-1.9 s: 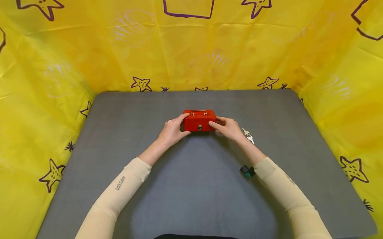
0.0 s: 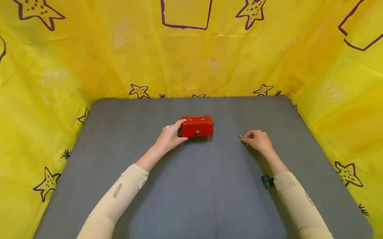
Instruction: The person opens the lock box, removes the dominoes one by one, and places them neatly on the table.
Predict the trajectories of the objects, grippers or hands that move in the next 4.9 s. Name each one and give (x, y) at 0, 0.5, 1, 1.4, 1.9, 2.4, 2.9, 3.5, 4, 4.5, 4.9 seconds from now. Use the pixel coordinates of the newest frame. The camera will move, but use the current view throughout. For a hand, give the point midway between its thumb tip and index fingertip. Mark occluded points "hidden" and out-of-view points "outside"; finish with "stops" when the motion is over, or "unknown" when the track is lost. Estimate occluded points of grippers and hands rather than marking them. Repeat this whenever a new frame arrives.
small silver keys on a ring: (243, 139) (232, 131) (226, 129) (214, 133) (201, 139) (200, 139) stops
right hand: (243, 141) (231, 131) (224, 129) (213, 134) (201, 142) stops

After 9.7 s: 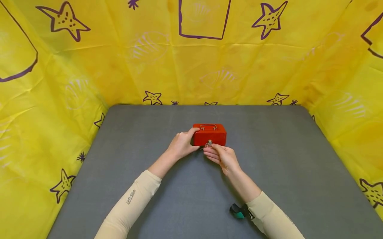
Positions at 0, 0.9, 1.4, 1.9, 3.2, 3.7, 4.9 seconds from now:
small silver keys on a ring: (209, 145) (208, 147) (207, 149) (205, 157) (208, 162) stops
right hand: (207, 145) (206, 148) (205, 151) (204, 159) (220, 158) (218, 138) (217, 141)

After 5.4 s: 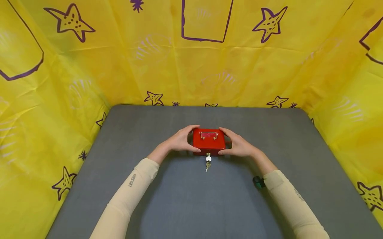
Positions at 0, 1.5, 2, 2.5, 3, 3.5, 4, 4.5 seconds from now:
red metal lock box: (209, 141) (209, 141) (208, 137) (209, 135) stops
right hand: (217, 141) (219, 129) (219, 120) (220, 116) (220, 117) (221, 117) (223, 115) (228, 117)

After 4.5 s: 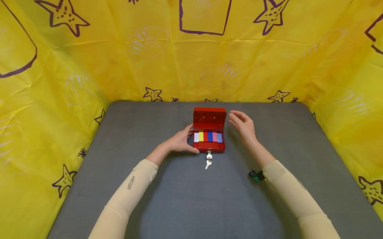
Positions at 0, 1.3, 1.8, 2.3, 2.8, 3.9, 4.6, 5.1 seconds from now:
white domino: (196, 137) (196, 137) (196, 137) (196, 138) (196, 139) (196, 139) (202, 135) (206, 134)
right hand: (229, 113) (196, 135) (194, 138) (193, 141) (194, 142) (193, 140) (199, 136) (204, 134)

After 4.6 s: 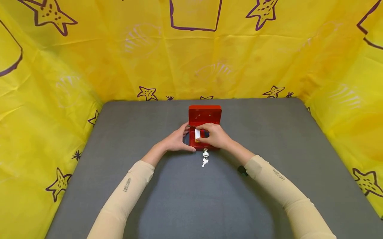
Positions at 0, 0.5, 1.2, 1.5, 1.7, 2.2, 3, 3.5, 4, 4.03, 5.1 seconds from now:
white domino: (197, 133) (202, 132) (227, 126) (233, 126) (235, 128) (232, 132) stops
right hand: (195, 135) (200, 133) (225, 127) (232, 127) (233, 129) (231, 133) (231, 133) (227, 129) (223, 126) (222, 127) (202, 131)

